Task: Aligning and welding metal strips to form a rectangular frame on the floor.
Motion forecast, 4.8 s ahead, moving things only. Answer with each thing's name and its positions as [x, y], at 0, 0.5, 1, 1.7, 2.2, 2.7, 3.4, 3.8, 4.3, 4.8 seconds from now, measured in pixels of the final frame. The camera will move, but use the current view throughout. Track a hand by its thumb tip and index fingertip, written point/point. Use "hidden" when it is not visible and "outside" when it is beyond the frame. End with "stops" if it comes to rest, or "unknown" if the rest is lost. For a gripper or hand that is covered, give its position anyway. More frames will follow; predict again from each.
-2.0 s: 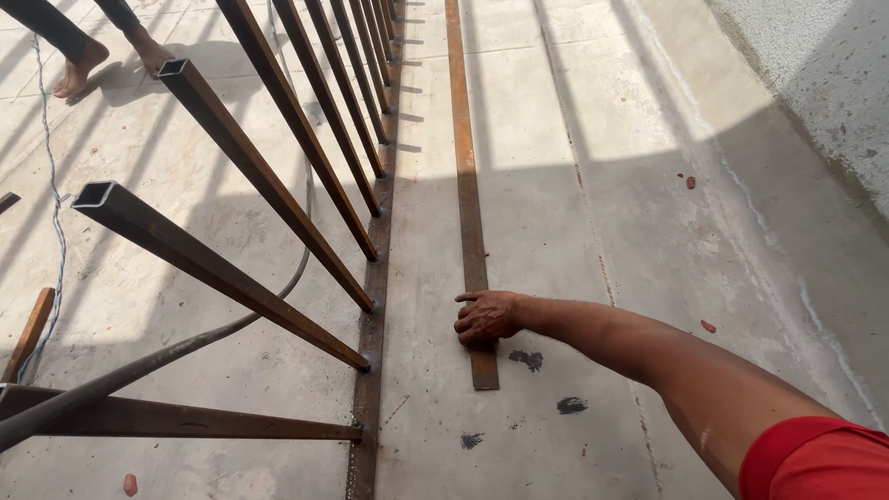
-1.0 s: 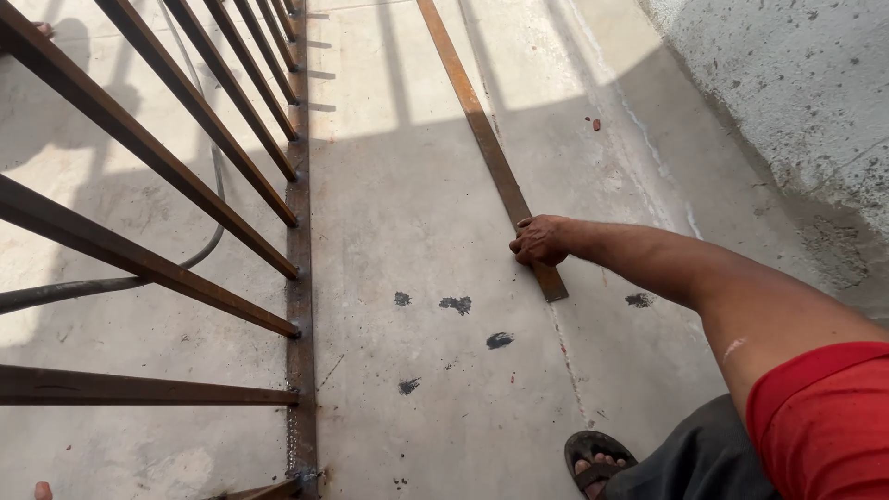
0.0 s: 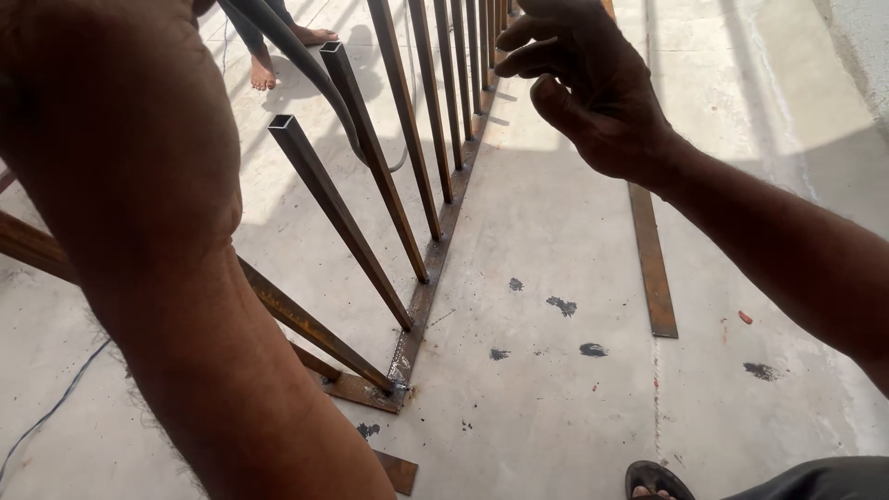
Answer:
short rusty flat steel strip: [396, 472] [396, 472] [396, 472] [305, 367] [396, 429] [684, 231] [686, 281] [652, 266] [638, 275] [645, 294]
welding electrode holder with rod and cable: [229, 7] [665, 192] [654, 388] [693, 421] [739, 430] stops
left hand: [188, 4]/[219, 31] [608, 286]/[579, 255] [425, 456]/[422, 437] [307, 450]/[303, 426] [376, 496]/[355, 490] [635, 362]/[606, 363] [551, 377]/[556, 354] [560, 364]/[560, 363] [578, 348]/[575, 321] [569, 347]/[576, 325]
right hand: [540, 88]/[531, 26] [745, 236]/[631, 199] [668, 384]/[653, 369] [726, 489]/outside [615, 401]/[621, 397] [612, 375]/[595, 315] [646, 369]/[641, 334] [632, 362]/[625, 325] [635, 356]/[638, 322] [637, 356]/[643, 324]

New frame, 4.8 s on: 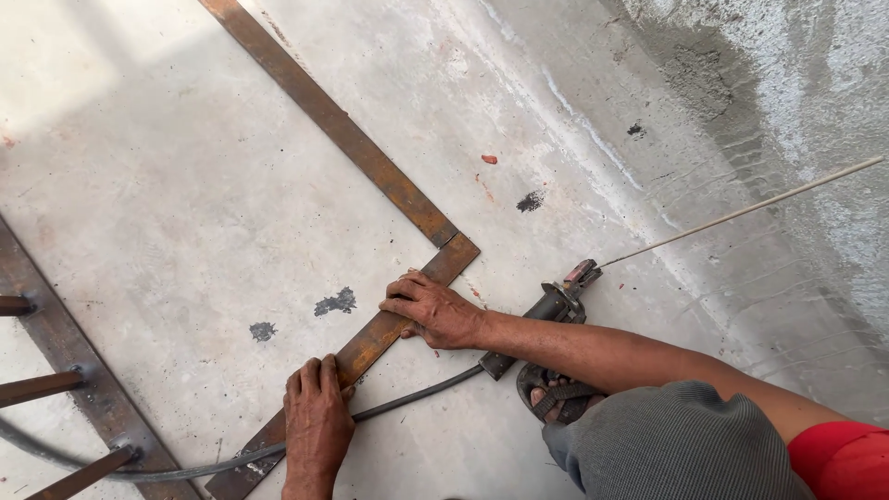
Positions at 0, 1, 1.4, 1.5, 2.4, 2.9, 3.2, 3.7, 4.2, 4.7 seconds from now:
long rusty flat steel strip: [331, 118] [331, 118] [331, 118] [331, 118] [331, 118] [331, 118] [331, 118] [331, 118] [331, 118] [349, 199]
short rusty flat steel strip: [350, 361] [328, 387] [328, 398] [329, 396] [339, 384] stops
L-shaped steel try square: hidden hidden hidden hidden outside outside [246, 101] [355, 321] [350, 341] [345, 357]
left hand: [344, 390]/[329, 359] [330, 360]/[317, 347] [332, 368]/[320, 358] [332, 368]/[319, 359] [328, 377]/[316, 363] [317, 333]/[304, 320] [284, 320]/[291, 325] [308, 414]/[281, 406] [340, 396]/[312, 361] [329, 393]/[313, 371]
right hand: [403, 339]/[381, 306] [355, 273]/[363, 232] [368, 260]/[368, 212] [370, 258]/[368, 209] [334, 243]/[338, 169] outside [311, 75]/[285, 6] [360, 309]/[358, 297] [354, 360]/[367, 371] [390, 289]/[406, 249]

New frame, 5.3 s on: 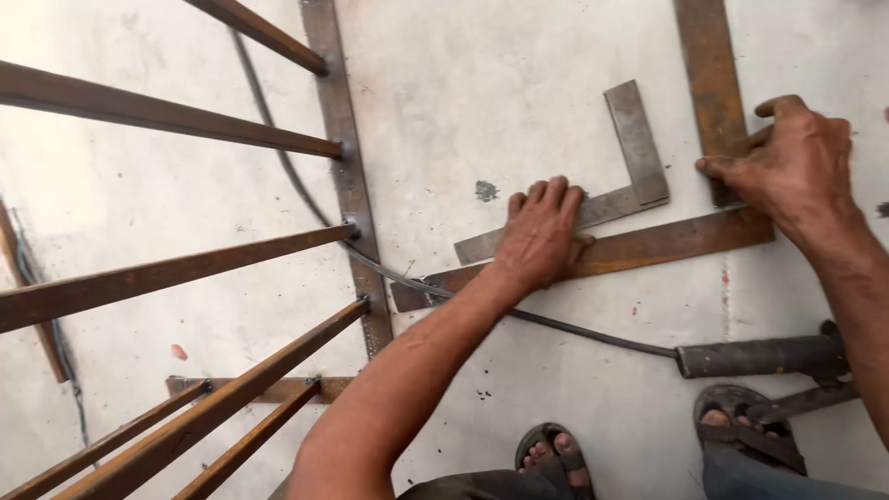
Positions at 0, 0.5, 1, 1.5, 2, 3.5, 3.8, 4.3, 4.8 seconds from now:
long rusty flat steel strip: [710, 76] [719, 42] outside outside outside outside outside outside outside
short rusty flat steel strip: [590, 256] [570, 258] [591, 259] [587, 259] [593, 258] [668, 239] stops
L-shaped steel try square: [604, 208] [604, 208] [604, 208] [604, 208] [604, 208] [592, 223] [591, 221] [584, 221] [563, 204]
left hand: [588, 241]/[576, 201] [603, 273]/[595, 237] [604, 278]/[599, 239] [599, 279]/[594, 244] [600, 282]/[600, 241] [751, 144]/[688, 134] [752, 143]/[692, 126] [740, 146]/[681, 133] [721, 110]/[664, 90]
right hand: [707, 160]/[765, 116] [703, 164]/[755, 133] [704, 174]/[770, 136] [721, 172]/[780, 129] [736, 171]/[796, 125] [730, 190]/[792, 164] [723, 193]/[786, 158] [714, 191]/[768, 151] [695, 159]/[755, 107]

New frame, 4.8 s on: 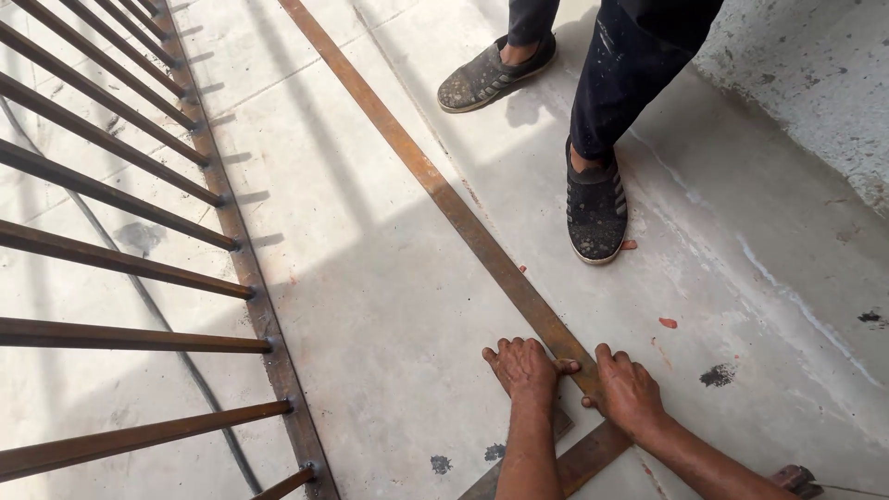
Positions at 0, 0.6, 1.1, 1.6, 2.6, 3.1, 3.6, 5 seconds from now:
long rusty flat steel strip: [424, 174] [466, 211] [575, 346] [575, 346] [517, 304] [516, 312] [519, 304] [529, 307]
welding electrode holder with rod and cable: [792, 481] [792, 481] [792, 481] outside outside stops
L-shaped steel try square: [497, 475] outside [560, 453] [560, 448] [516, 453] stops
small red stone chip: [668, 322] [668, 322] [668, 322] [668, 322] [639, 367] [614, 385] [611, 381] [615, 388]
left hand: [580, 369]/[539, 361] [595, 385]/[549, 382] [602, 384]/[556, 386] [604, 379]/[557, 376] [569, 399]/[578, 364] [565, 389]/[578, 361] [565, 398]/[577, 367] [568, 400]/[592, 363]
right hand: [585, 404]/[603, 359] [596, 416]/[612, 376] outside/[669, 464] outside [647, 362]/[648, 360] [616, 387]/[617, 383] [611, 384]/[611, 379] [617, 391]/[610, 377]

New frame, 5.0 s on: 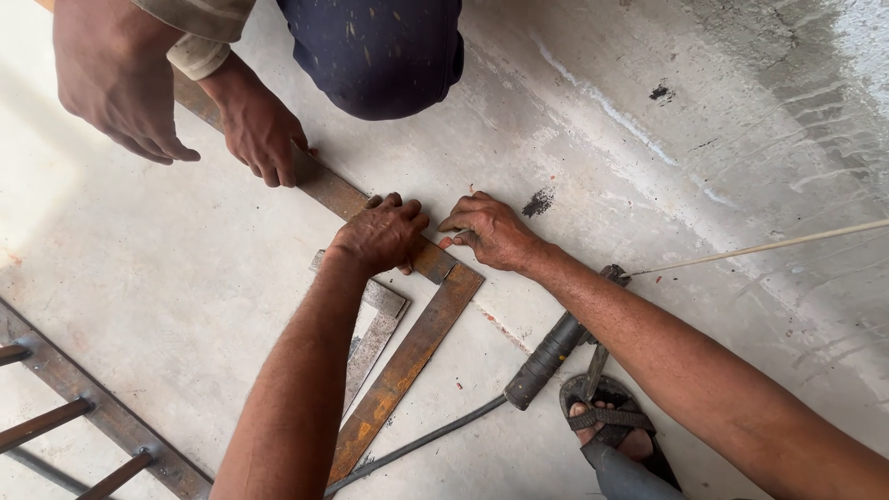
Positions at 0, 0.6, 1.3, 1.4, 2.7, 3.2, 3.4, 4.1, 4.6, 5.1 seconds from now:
long rusty flat steel strip: [326, 187] [348, 206] [348, 206] [348, 206] [355, 187] [366, 258] stops
short rusty flat steel strip: [393, 379] [390, 387] [405, 373] [405, 373] [405, 373] [405, 373] [389, 381] [389, 370] [375, 395] [387, 366]
L-shaped steel try square: [369, 344] [369, 344] [361, 368] [354, 365] stops
left hand: [407, 272]/[422, 223] [447, 389]/[415, 350] [418, 360]/[395, 332] [419, 311]/[405, 272] [415, 261]/[424, 222] [441, 334]/[411, 299] [446, 398]/[416, 363] [393, 395]/[358, 372] [400, 402]/[364, 383] [401, 390]/[367, 375]
right hand: [452, 243]/[442, 231] [486, 300]/[481, 265] [485, 254]/[479, 239] [471, 249]/[464, 234] [464, 245]/[465, 240] [488, 292]/[477, 257] [485, 295]/[477, 259] [473, 272]/[472, 241] [430, 346]/[414, 301] [487, 391]/[463, 365]

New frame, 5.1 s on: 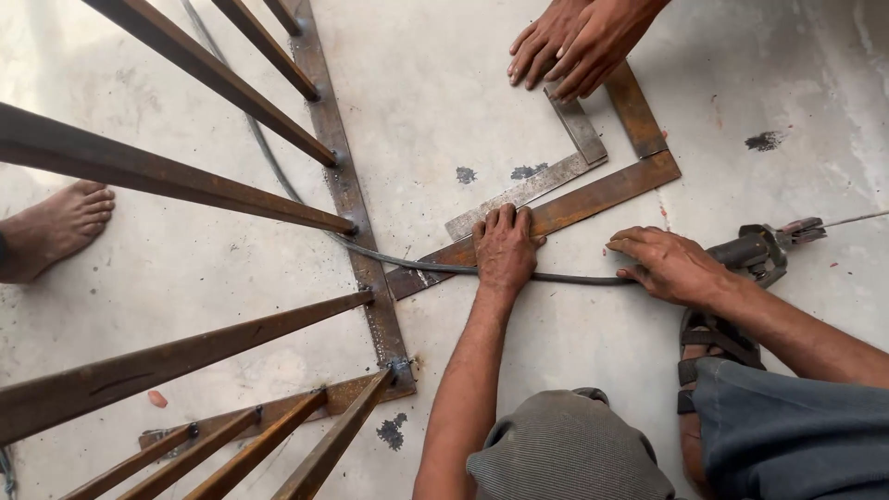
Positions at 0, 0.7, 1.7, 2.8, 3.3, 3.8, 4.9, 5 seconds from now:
short rusty flat steel strip: [535, 222] [508, 242] [520, 249] [507, 253] [499, 256] [488, 265] [502, 268] [502, 269]
L-shaped steel try square: [546, 181] [546, 181] [555, 199] [551, 201] [556, 192] [548, 201] [540, 216] [540, 216]
left hand: [540, 242]/[523, 214] [532, 257]/[500, 210] [507, 236]/[494, 218] [503, 232]/[495, 220] [498, 238]/[486, 219] [486, 274]/[458, 232] [443, 301]/[429, 271] [434, 299]/[427, 271]
right hand: [617, 278]/[607, 249] [603, 240]/[597, 215] [562, 192]/[559, 189] [570, 194]/[562, 177] [579, 158]/[601, 131] [581, 167]/[600, 142] [579, 179]/[599, 156] [578, 179]/[596, 157]

